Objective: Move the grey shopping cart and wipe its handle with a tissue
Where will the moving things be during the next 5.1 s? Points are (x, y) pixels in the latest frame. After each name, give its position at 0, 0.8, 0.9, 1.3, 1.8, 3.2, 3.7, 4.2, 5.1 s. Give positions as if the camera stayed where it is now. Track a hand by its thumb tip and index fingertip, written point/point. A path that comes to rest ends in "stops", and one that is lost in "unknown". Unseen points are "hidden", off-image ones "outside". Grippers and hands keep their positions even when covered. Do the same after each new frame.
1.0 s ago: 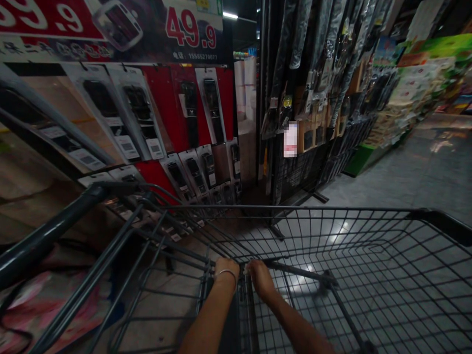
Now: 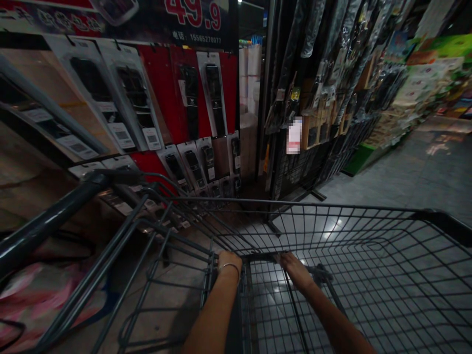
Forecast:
small white tissue: (278, 259) (252, 262) (248, 263) (249, 281) (254, 303) hidden hidden (256, 219) (186, 206)
left hand: (234, 262)/(240, 269) (235, 262)/(239, 268) (235, 262)/(239, 268) (239, 269)/(236, 268) (241, 270)/(236, 267) (241, 268)/(240, 271) (241, 277)/(241, 272) (227, 263)/(235, 254) (177, 206)/(181, 204)
right hand: (288, 266)/(275, 260) (257, 264)/(250, 264) (254, 267)/(247, 270) (254, 292)/(245, 296) (259, 309)/(253, 314) unknown

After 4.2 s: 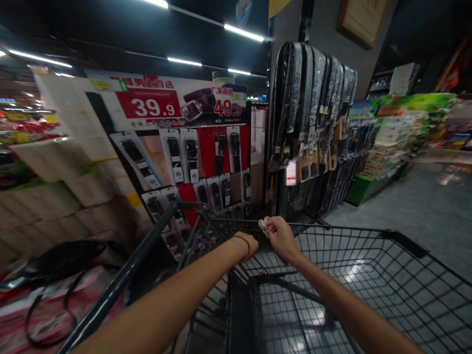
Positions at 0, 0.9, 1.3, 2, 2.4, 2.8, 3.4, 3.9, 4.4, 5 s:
small white tissue: (263, 226) (221, 218) (231, 222) (321, 226) (361, 230) (288, 224) (217, 231) (255, 235) (294, 239) (329, 240)
left hand: (245, 257)/(250, 254) (215, 218)/(216, 218) (213, 216)/(215, 218) (211, 217)/(216, 219) (212, 219)/(215, 220) (215, 216)/(216, 219) (218, 219)/(218, 218) (214, 219)/(217, 220) (214, 222)/(217, 219) (215, 218)/(216, 219)
right hand: (267, 228)/(264, 229) (223, 221)/(221, 224) (236, 224)/(234, 225) (325, 231)/(320, 233) (363, 233)/(359, 236) (295, 228)/(288, 229) (216, 235)/(215, 234) (238, 241)/(236, 241) (297, 243)/(291, 243) (323, 238)/(324, 240)

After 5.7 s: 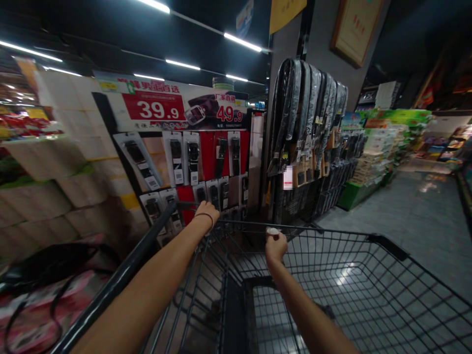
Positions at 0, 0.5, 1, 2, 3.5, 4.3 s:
small white tissue: (273, 232) (227, 231) (232, 235) (233, 231) (250, 229) (261, 239)
right hand: (271, 232)/(270, 232) (231, 232)/(226, 232) (237, 236)/(232, 238) (235, 235)/(232, 236) (252, 231)/(248, 233) (267, 237)/(261, 239)

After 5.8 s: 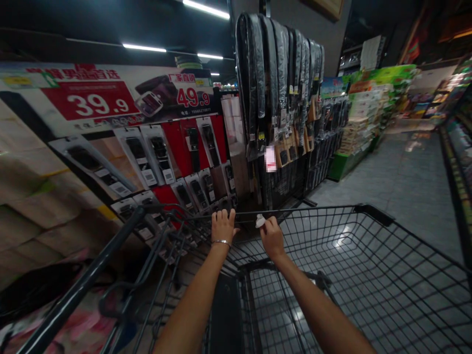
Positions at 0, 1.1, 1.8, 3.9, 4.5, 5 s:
small white tissue: (260, 221) (257, 221) (263, 228) hidden (280, 219) (289, 236)
right hand: (264, 226)/(260, 228) (259, 221)/(262, 219) (266, 226)/(272, 227) unknown

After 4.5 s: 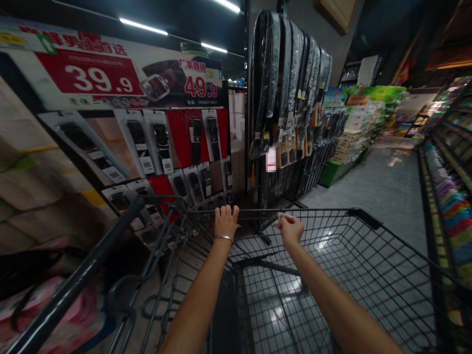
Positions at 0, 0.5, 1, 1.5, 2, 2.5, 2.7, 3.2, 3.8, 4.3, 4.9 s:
small white tissue: (280, 217) (285, 235) (290, 238) (282, 220) (282, 209) (281, 212) (281, 213) (291, 228) (287, 210) (293, 214) (295, 212)
left hand: (237, 226)/(236, 207) (237, 225)/(236, 207) (236, 225)/(234, 206) (233, 223)/(233, 207) (226, 220)/(228, 208) (226, 219)/(227, 208) (227, 219)/(228, 208) (227, 218)/(228, 208) (226, 215)/(228, 208) stops
right hand: (277, 213)/(282, 217) (287, 230)/(288, 230) (288, 233)/(293, 235) (284, 218)/(291, 217) (280, 211)/(281, 211) (282, 215)/(278, 213) (281, 217)/(278, 216) (290, 227)/(293, 228) (289, 207)/(297, 207) (296, 210)/(301, 211) (294, 212)/(291, 212)

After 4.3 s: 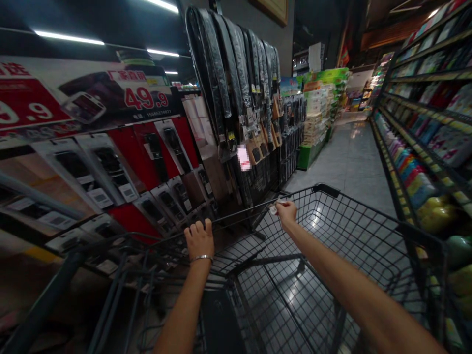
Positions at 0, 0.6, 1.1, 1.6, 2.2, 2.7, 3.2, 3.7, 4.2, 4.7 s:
small white tissue: (274, 208) (275, 206) (284, 215) (285, 199) (279, 203) (286, 213) (289, 197) (292, 216) (294, 198) (294, 197)
right hand: (275, 203)/(280, 203) (273, 206)/(272, 207) (282, 214)/(281, 216) (287, 197)/(289, 199) (282, 203)/(280, 205) (288, 212)/(285, 213) (288, 196)/(286, 199) (292, 214)/(292, 216) (294, 197)/(294, 198) (294, 198)/(293, 199)

